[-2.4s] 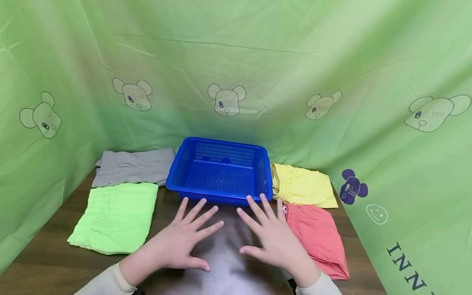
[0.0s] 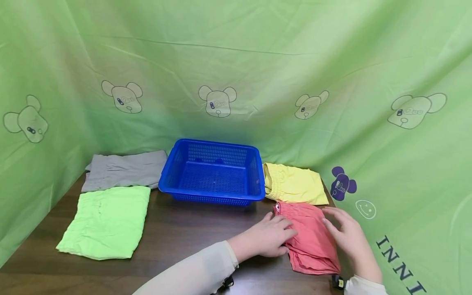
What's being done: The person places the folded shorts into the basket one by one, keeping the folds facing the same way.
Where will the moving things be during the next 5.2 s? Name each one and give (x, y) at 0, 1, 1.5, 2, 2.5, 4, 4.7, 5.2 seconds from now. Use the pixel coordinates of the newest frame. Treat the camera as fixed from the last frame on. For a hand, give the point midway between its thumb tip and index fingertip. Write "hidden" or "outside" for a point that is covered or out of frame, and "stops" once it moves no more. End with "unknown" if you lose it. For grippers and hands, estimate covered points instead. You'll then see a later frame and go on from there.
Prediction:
folded coral red shorts: (308, 236) (307, 236) (306, 236) (299, 239) (292, 241) (264, 246) (252, 246) (244, 246)
left hand: (298, 245) (306, 246) (305, 247) (299, 248) (291, 250) (259, 251) (246, 251) (238, 252)
right hand: (329, 216) (321, 233) (319, 236) (314, 239) (307, 241) (279, 245) (267, 247) (259, 246)

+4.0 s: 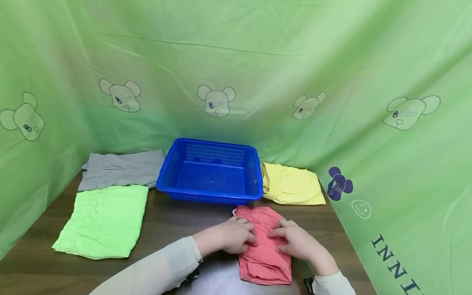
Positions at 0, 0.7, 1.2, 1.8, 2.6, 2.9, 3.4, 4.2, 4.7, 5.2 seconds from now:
folded coral red shorts: (263, 244) (251, 245) (243, 244) (232, 244) (223, 244) (222, 244) (220, 244) (217, 241) stops
left hand: (257, 250) (244, 250) (236, 251) (225, 250) (215, 250) (214, 250) (211, 250) (209, 243) (210, 241) (209, 236)
right hand: (277, 244) (264, 246) (257, 245) (248, 246) (238, 246) (237, 246) (234, 244) (233, 241) stops

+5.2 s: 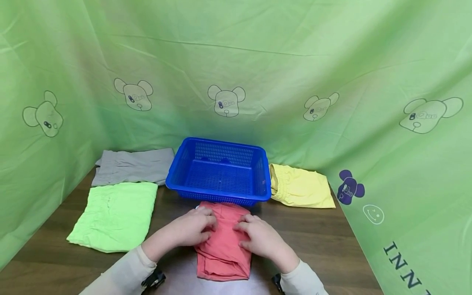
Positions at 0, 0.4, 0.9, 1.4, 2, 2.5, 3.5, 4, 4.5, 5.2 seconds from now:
left hand: (216, 235) (215, 229) (214, 223) (210, 220) (204, 217) (202, 227) (207, 227) (208, 224) (209, 224) (213, 223)
right hand: (241, 238) (244, 237) (249, 233) (253, 231) (255, 231) (253, 237) (251, 236) (252, 234) (251, 234) (246, 229)

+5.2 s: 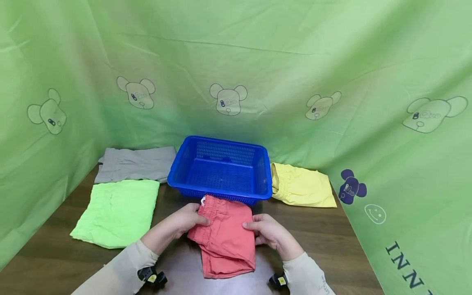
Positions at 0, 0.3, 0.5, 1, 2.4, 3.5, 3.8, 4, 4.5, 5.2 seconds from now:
folded coral red shorts: (226, 236) (226, 235) (225, 234) (228, 232) (229, 224) (227, 208) (226, 201) (225, 196) (225, 181) (225, 159)
left hand: (214, 221) (212, 216) (212, 210) (215, 211) (216, 200) (212, 189) (212, 176) (211, 170) (211, 160) (212, 140)
right hand: (247, 227) (246, 224) (247, 223) (249, 219) (256, 206) (256, 191) (256, 186) (255, 183) (254, 170) (253, 151)

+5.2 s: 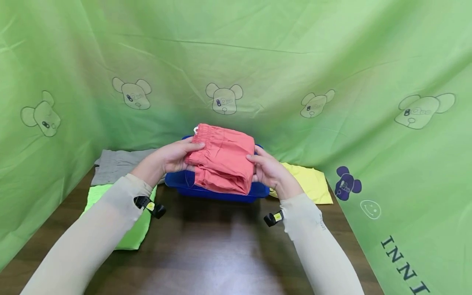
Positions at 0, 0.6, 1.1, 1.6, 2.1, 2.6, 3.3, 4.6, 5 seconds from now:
folded coral red shorts: (223, 158) (222, 155) (220, 158) (219, 161) (219, 163) (220, 164) (220, 166) stops
left hand: (209, 140) (210, 140) (209, 143) (209, 147) (209, 151) (210, 152) (210, 155) (210, 158) (210, 160)
right hand: (250, 150) (246, 148) (245, 152) (244, 155) (243, 157) (244, 158) (243, 161) (240, 164) (239, 168)

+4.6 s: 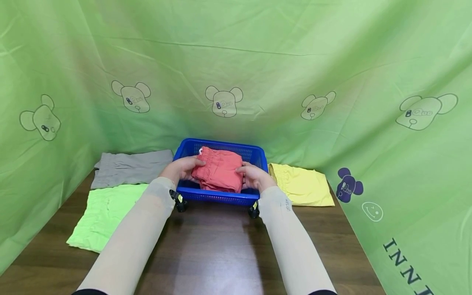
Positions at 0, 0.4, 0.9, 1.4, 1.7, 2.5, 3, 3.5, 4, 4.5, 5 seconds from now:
left hand: (210, 160) (210, 163) (210, 166) (210, 168) (210, 169) (203, 172) (203, 172) (205, 177) (197, 181) (172, 194) (133, 206)
right hand: (240, 166) (239, 170) (239, 172) (239, 172) (239, 173) (242, 176) (244, 171) (244, 172) (238, 178) (222, 192) (194, 202)

